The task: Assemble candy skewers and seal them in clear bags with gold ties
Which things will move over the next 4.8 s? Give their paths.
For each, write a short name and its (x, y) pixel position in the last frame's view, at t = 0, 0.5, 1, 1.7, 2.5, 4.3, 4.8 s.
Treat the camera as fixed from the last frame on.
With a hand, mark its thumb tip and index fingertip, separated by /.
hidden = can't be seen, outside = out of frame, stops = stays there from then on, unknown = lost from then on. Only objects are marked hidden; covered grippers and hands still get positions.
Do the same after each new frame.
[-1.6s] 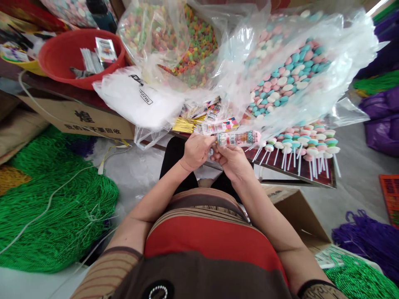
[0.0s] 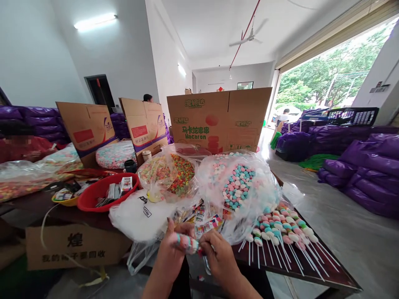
bagged candy skewer with gold tie: (186, 243) (220, 241) outside hidden hidden hidden hidden
pastel marshmallow skewer: hidden hidden hidden hidden hidden (297, 234) (276, 232)
clear printed candy bag: hidden hidden hidden (203, 223) (228, 246) (217, 231) (220, 239)
left hand: (178, 218)/(188, 233) (222, 253)/(218, 233) (241, 275)/(246, 270) (206, 223)/(207, 223) (225, 249)/(221, 253) (215, 234)/(213, 239) (216, 238)/(216, 242)
right hand: (203, 240)/(202, 251) (221, 235)/(221, 239) outside outside (238, 240)/(242, 249) (300, 236)/(296, 241) (287, 251)/(285, 249)

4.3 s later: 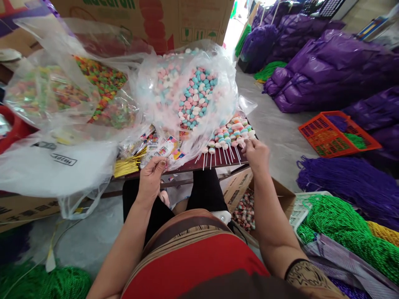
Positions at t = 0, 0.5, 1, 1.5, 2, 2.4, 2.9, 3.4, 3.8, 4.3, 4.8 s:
pastel marshmallow skewer: (241, 137) (227, 141) (226, 139) (233, 139) (229, 141) (221, 142) (203, 152) (198, 159) (198, 159) (196, 158) (193, 158)
clear printed candy bag: (170, 156) (173, 163) (177, 172) (186, 155) (192, 144) (194, 137) (177, 167) hidden hidden hidden hidden
white marshmallow: hidden hidden hidden hidden hidden (189, 130) (181, 154) (183, 154) stops
left hand: (166, 161)/(167, 164) (167, 164)/(170, 165) (182, 163)/(178, 171) (189, 129)/(190, 132) (193, 132)/(194, 132) (190, 131)/(188, 128) (180, 155)/(184, 151) (178, 157)/(185, 151) (178, 155)/(185, 151) (177, 155)/(188, 148) (177, 154)/(188, 146)
right hand: (244, 137)/(239, 142) (233, 153)/(231, 152) (234, 150)/(234, 148) (240, 152)/(240, 151) (238, 154)/(237, 151) (232, 153)/(231, 149) (223, 158)/(220, 156) (218, 166)/(215, 164) (219, 166)/(215, 164) (215, 167)/(211, 165) (208, 169)/(202, 167)

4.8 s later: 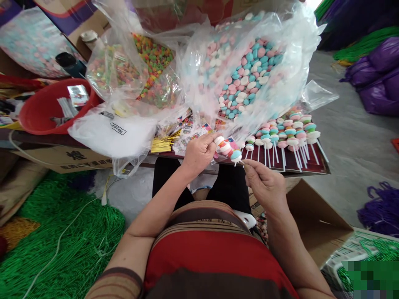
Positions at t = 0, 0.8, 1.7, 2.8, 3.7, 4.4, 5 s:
pastel marshmallow skewer: (228, 149) (241, 130) hidden (261, 145) (234, 145) (237, 136) (241, 135)
clear printed candy bag: hidden (216, 161) (200, 150) (207, 162) (216, 160) (215, 164) (210, 160)
white marshmallow: (219, 141) (240, 112) hidden (253, 131) (230, 129) (232, 121) (237, 120)
left hand: (211, 142)/(224, 136) (220, 163)/(216, 155) (192, 149)/(194, 152) (198, 157)/(200, 158) (208, 157)/(208, 157) (206, 161)/(207, 160) (200, 154)/(200, 154)
right hand: (243, 166)/(236, 162) (225, 152)/(231, 158) unknown

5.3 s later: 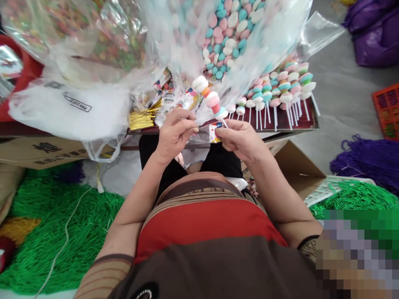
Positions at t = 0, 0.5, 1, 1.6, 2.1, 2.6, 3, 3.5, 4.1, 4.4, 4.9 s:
pastel marshmallow skewer: (211, 99) (215, 98) (231, 119) (214, 98) (216, 98) (226, 94) (216, 100) (218, 99) (213, 105) (207, 118) (196, 121)
clear printed candy bag: (208, 134) (201, 130) (186, 126) (201, 133) (203, 135) (205, 134) (203, 136) (203, 135) (208, 138) (209, 145) (207, 144)
white marshmallow: (199, 83) (208, 75) (214, 108) (201, 76) (206, 77) (216, 72) (206, 78) (208, 78) (203, 89) (194, 106) (185, 108)
left hand: (195, 130)/(198, 129) (189, 123)/(192, 127) (173, 118)/(177, 124) (187, 126)/(189, 128) (187, 130)/(191, 130) (190, 130)/(193, 130) (189, 129)/(191, 130) (190, 128)/(192, 130) (196, 133)/(198, 135) (199, 137)/(202, 140) (202, 137)/(202, 140)
right hand: (212, 129)/(216, 130) (211, 119)/(216, 136) (238, 135)/(233, 141) (217, 121)/(218, 131) (217, 127)/(222, 136) (224, 120)/(224, 131) (220, 127)/(229, 138) (218, 132)/(225, 137) (216, 137)/(219, 136) (208, 143)/(213, 144) (199, 145)/(204, 142)

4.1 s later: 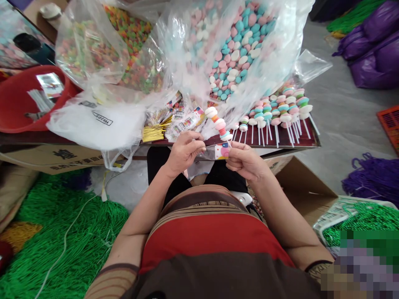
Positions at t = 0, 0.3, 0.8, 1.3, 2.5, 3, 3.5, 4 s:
pastel marshmallow skewer: (219, 125) (213, 135) (204, 136) (215, 128) (231, 144) (231, 150) (234, 142) (237, 142)
clear printed candy bag: (214, 152) (215, 159) (213, 158) (201, 149) (193, 139) (196, 143) (198, 139) (204, 143)
white marshmallow: (211, 111) (203, 124) (195, 125) (206, 115) (214, 135) (213, 145) (219, 132) (220, 134)
left hand: (203, 147)/(205, 149) (206, 151)/(208, 153) (208, 151)/(209, 154) (191, 140)/(192, 146) (184, 133)/(184, 138) (187, 134)/(189, 139) (189, 137)/(191, 140) (192, 138)/(193, 142)
right hand: (221, 152)/(224, 151) (214, 157)/(218, 158) (206, 159)/(210, 156) (220, 149)/(216, 147) (248, 156)/(240, 160) (249, 159)/(242, 166) (249, 157)/(242, 162) (248, 156)/(241, 162)

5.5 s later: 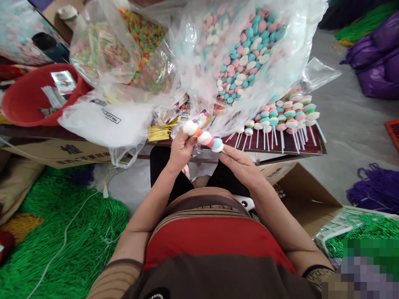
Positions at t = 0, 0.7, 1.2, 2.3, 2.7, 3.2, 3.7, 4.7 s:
pastel marshmallow skewer: (204, 138) (228, 147) (233, 148) (221, 149) (218, 151) (222, 148) (220, 139) (209, 137)
clear printed candy bag: (202, 148) (199, 141) (204, 143) (203, 146) (202, 146) (205, 145) (202, 130) (200, 117)
white marshmallow: (189, 127) (214, 138) (220, 141) (208, 144) (205, 144) (209, 143) (207, 129) (200, 124)
left hand: (198, 136)/(197, 140) (192, 133)/(192, 139) (196, 137)/(195, 143) (201, 139)/(197, 144) (200, 139)/(195, 144) (204, 138)/(198, 144) (173, 94)/(213, 118) (214, 125)/(214, 129)
right hand: (219, 152)/(208, 144) (246, 159)/(238, 160) (251, 158)/(246, 158) (243, 156)/(242, 159) (240, 155)/(238, 161) (240, 157)/(239, 158) (238, 150)/(234, 154) (222, 150)/(215, 158)

